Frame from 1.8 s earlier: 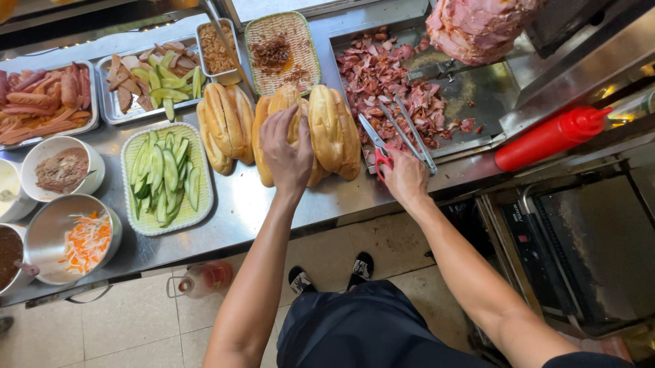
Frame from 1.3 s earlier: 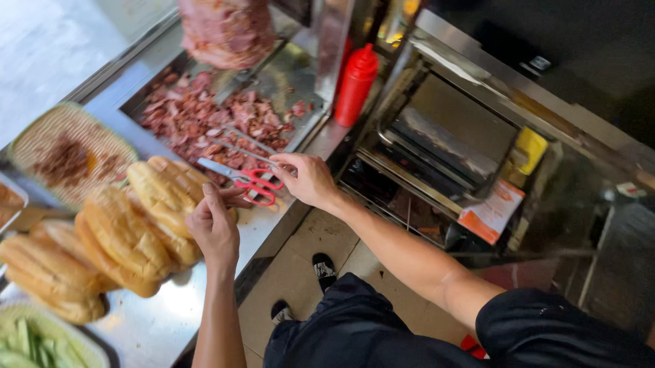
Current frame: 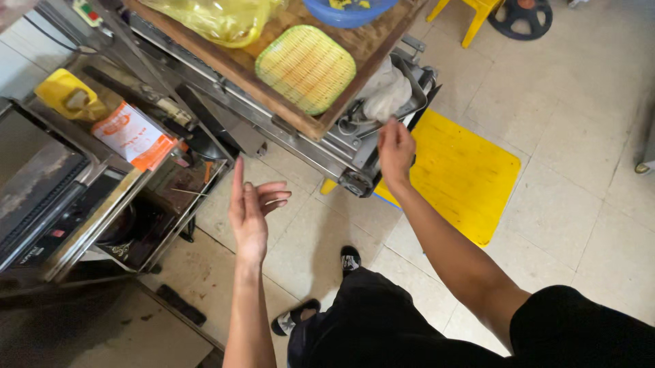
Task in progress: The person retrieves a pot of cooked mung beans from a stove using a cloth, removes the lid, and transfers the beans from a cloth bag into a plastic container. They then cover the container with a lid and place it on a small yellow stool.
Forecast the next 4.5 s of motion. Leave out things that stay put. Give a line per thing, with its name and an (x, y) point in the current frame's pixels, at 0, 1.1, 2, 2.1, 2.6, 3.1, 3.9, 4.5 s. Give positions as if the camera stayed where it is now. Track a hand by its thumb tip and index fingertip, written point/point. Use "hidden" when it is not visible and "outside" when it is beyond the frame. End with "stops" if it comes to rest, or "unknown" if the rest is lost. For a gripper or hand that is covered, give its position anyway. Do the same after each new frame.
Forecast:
dark plaid cloth: hidden (435, 156) (405, 207) (406, 210) (383, 236) (349, 293) (291, 335) (213, 287)
white and orange paper bag: hidden (436, 114) (404, 127) (399, 133) (404, 185) (337, 226) (272, 280) (189, 254)
left hand: (248, 185)/(237, 162) (416, 183)/(409, 184) (397, 206)/(397, 205) (396, 209)/(391, 205) (366, 223)/(371, 221) (331, 266)/(325, 243) (265, 310)/(274, 300) (190, 262)/(198, 255)
right hand: (390, 121)/(381, 137) (450, 155)/(445, 148) (403, 139)/(399, 128) (405, 140)/(402, 129) (422, 169)/(417, 162) (369, 209)/(359, 195) (300, 271)/(306, 237) (208, 242)/(204, 240)

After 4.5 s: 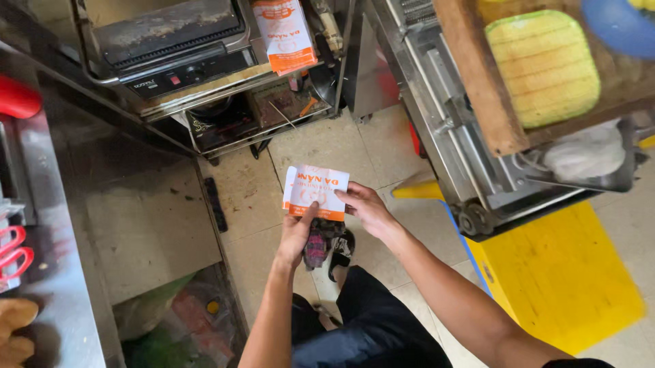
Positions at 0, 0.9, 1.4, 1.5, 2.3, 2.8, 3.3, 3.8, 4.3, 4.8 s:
dark plaid cloth: (321, 241) (355, 177) (358, 169) (358, 168) (359, 171) (346, 171) (333, 169) (343, 171) (346, 168) (315, 164)
white and orange paper bag: (315, 193) (356, 152) (361, 146) (361, 144) (363, 148) (345, 149) (328, 147) (342, 148) (345, 146) (300, 144)
red cooler box with white interior: (414, 138) (414, 138) (418, 127) (422, 125) (398, 154) (386, 159) stops
red cooler lid: hidden (409, 144) (409, 144) (409, 144) (409, 144) (409, 144) (409, 144) (409, 144) (417, 135) (378, 141)
clear plastic pitcher: hidden (498, 64) (498, 64) (498, 64) (498, 64) (417, 129) (358, 122) (354, 111) stops
left hand: (317, 204)/(322, 200) (355, 159)/(356, 155) (359, 153)/(360, 148) (359, 152)/(361, 147) (359, 155)/(363, 152) (343, 155)/(347, 153) (327, 154)/(333, 153) (339, 155)/(345, 154) (343, 153)/(349, 152) (303, 153)/(307, 150)
right hand: (338, 194)/(333, 188) (412, 126)/(418, 124) (423, 121)/(432, 117) (427, 121)/(434, 118) (400, 158)/(404, 156) (411, 144)/(414, 146) (358, 134)/(360, 140) (388, 149)/(391, 147) (419, 148)/(425, 145) (382, 169)/(390, 159)

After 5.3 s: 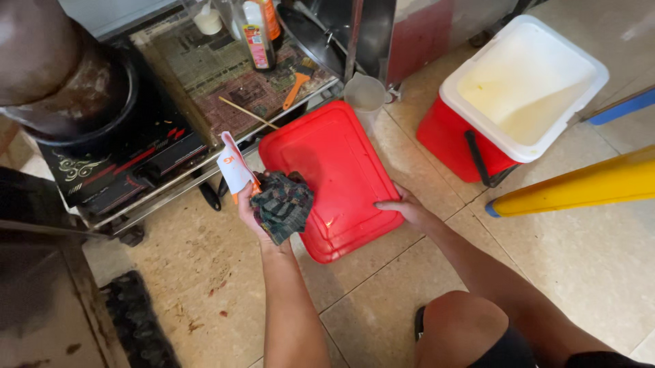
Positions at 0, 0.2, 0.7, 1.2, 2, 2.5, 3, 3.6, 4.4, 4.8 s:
dark plaid cloth: (283, 205) (284, 205) (297, 211) (344, 203) (320, 238) hidden hidden hidden hidden hidden
white and orange paper bag: (236, 167) (244, 163) (265, 166) (334, 147) (313, 84) hidden hidden hidden hidden hidden
red cooler box with white interior: (509, 102) (509, 102) (509, 102) (509, 102) (480, 100) hidden hidden hidden outside outside
red cooler lid: (331, 180) (322, 191) (323, 177) (321, 167) stops
left hand: (246, 186)/(261, 176) (250, 183)/(268, 176) (269, 185)/(287, 180) (332, 165)/(343, 162) (297, 113)/(327, 145) unknown
right hand: (378, 206)/(374, 181) (371, 212)/(366, 189) (364, 185)/(366, 173) (482, 139)/(446, 163) (470, 173)/(444, 176) unknown

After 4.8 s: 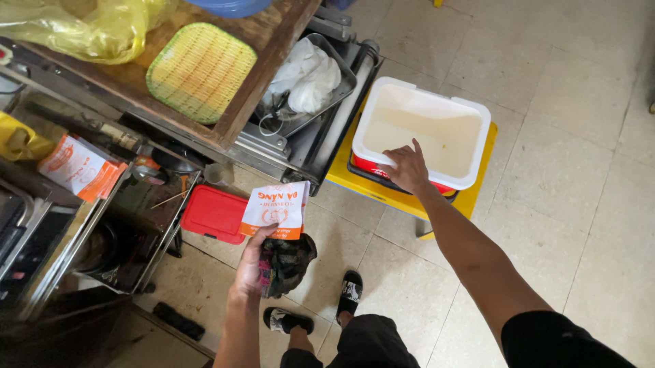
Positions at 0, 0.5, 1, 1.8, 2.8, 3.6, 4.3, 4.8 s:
dark plaid cloth: (288, 264) (243, 255) (132, 323) (119, 249) (93, 207) hidden hidden (109, 183)
white and orange paper bag: (275, 210) (203, 222) (47, 340) (66, 318) (65, 270) (73, 270) (75, 271) (88, 257)
aluminium steamer pot: (97, 248) hidden hidden hidden (69, 249) (88, 244) (88, 245) (102, 233)
left hand: (271, 224)/(287, 222) (210, 234)/(222, 227) (58, 349)/(87, 335) (63, 324)/(69, 319) (58, 280)/(49, 289) (60, 284)/(59, 275) (59, 280)/(55, 274) (76, 263)/(72, 258)
right hand: (379, 167)/(384, 154) (272, 211)/(266, 203) (136, 325)/(126, 303) (116, 240)/(118, 241) (90, 198)/(87, 203) (65, 183)/(58, 189) (67, 172)/(59, 177) (94, 175)/(85, 182)

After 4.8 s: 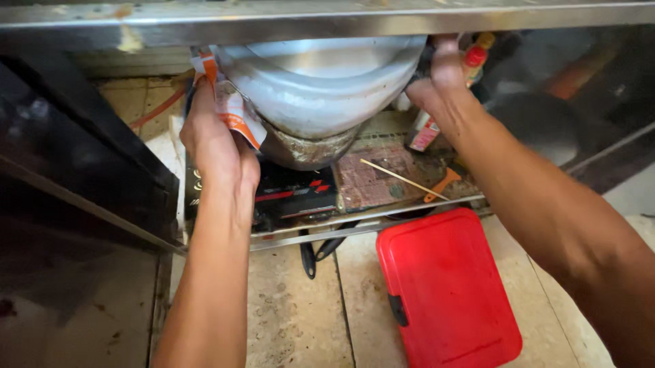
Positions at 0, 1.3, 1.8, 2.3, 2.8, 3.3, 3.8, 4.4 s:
dark plaid cloth: (422, 63) outside outside outside outside outside outside outside
white and orange paper bag: (230, 102) outside outside outside (640, 367) outside outside outside
aluminium steamer pot: (312, 102) outside outside outside stops
aluminium pot lid: (322, 56) outside outside outside outside outside outside (608, 267)
left hand: (202, 80)/(213, 64) (577, 341)/(597, 340) outside (580, 351)/outside (579, 318)/(565, 334) (645, 279)/(637, 290) (601, 272)/(586, 288) (578, 267)/(570, 278)
right hand: (444, 16)/(405, 15) outside outside outside outside outside outside outside

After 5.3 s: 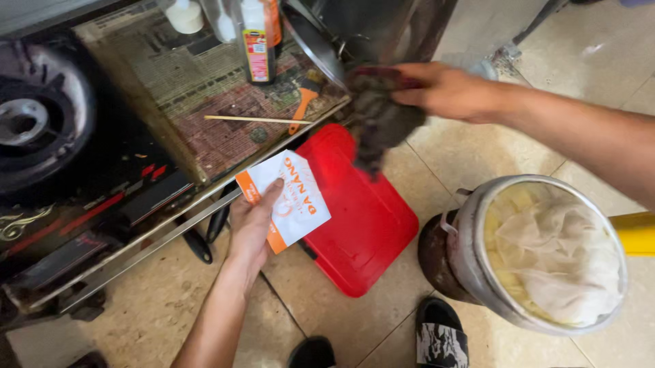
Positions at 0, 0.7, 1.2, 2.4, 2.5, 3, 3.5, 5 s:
dark plaid cloth: (381, 114) (286, 145) (285, 185) stops
white and orange paper bag: (285, 200) (249, 194) (256, 193) (389, 294) stops
white cloth bag of mung beans: (555, 254) (555, 254) (555, 254) (571, 341) (567, 337) outside outside (542, 332)
left hand: (281, 185)/(284, 178) (237, 184)/(229, 166) (256, 183)/(219, 149) outside/(601, 345) (624, 356)/(610, 337) outside outside (542, 346)/(505, 324)
right hand: (398, 100)/(384, 83) (313, 136)/(298, 119) (618, 293)/(607, 263) outside outside/(651, 355) outside outside outside

